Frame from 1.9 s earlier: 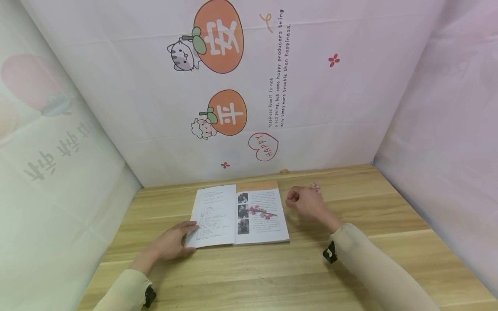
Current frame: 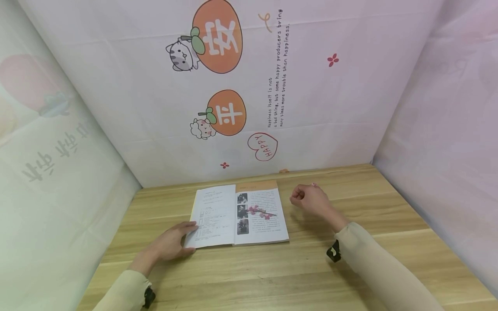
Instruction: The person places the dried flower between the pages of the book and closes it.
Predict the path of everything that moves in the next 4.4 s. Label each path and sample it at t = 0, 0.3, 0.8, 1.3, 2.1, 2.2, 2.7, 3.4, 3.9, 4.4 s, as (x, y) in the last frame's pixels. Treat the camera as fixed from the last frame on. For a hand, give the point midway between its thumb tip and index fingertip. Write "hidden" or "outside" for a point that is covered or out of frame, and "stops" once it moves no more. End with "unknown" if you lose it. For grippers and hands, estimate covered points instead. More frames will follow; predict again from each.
right hand: (297, 199) (298, 199) (299, 198) (302, 199) (303, 197) (304, 197) (305, 197) (306, 196) stops

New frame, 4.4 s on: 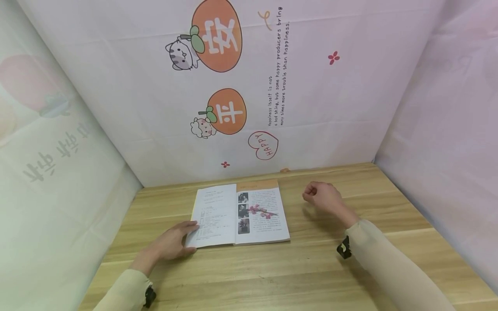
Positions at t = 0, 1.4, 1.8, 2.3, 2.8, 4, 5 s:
right hand: (310, 196) (315, 194) (317, 194) (318, 194) (321, 194) (324, 196) (327, 198)

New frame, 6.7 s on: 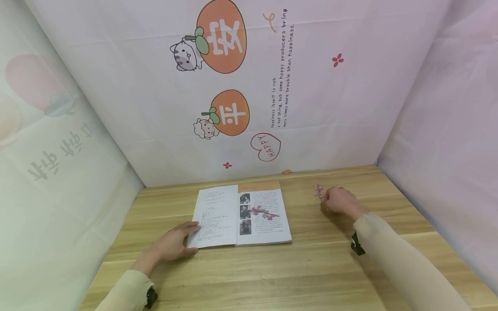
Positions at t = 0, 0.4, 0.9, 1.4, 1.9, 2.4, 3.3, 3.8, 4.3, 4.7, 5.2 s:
pink dried flower sprig: (320, 192) (320, 192) (320, 192) (320, 192) (320, 191) (313, 195) stops

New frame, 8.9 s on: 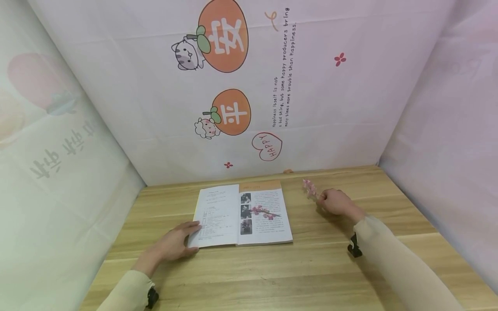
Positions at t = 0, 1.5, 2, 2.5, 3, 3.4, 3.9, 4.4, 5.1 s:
pink dried flower sprig: (310, 189) (308, 185) (306, 184) (306, 185) (305, 185) (303, 186) (300, 185) (298, 185) (292, 185)
right hand: (325, 203) (323, 201) (322, 200) (322, 201) (321, 201) (321, 201) (318, 201) (315, 201) (310, 203)

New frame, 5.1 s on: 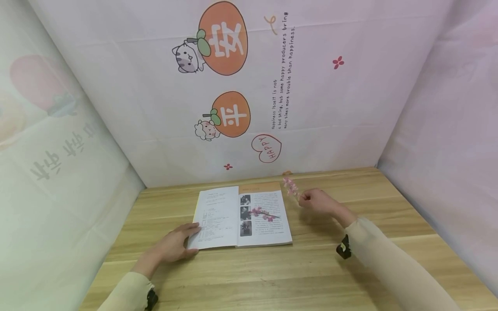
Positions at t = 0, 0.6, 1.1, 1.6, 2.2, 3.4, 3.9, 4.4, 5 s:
pink dried flower sprig: (291, 187) (288, 188) (286, 188) (283, 188) (276, 189) (269, 194) (267, 197) (265, 199) (264, 203)
right hand: (309, 204) (307, 204) (305, 205) (301, 205) (295, 206) (288, 211) (286, 212) (285, 214) (284, 217)

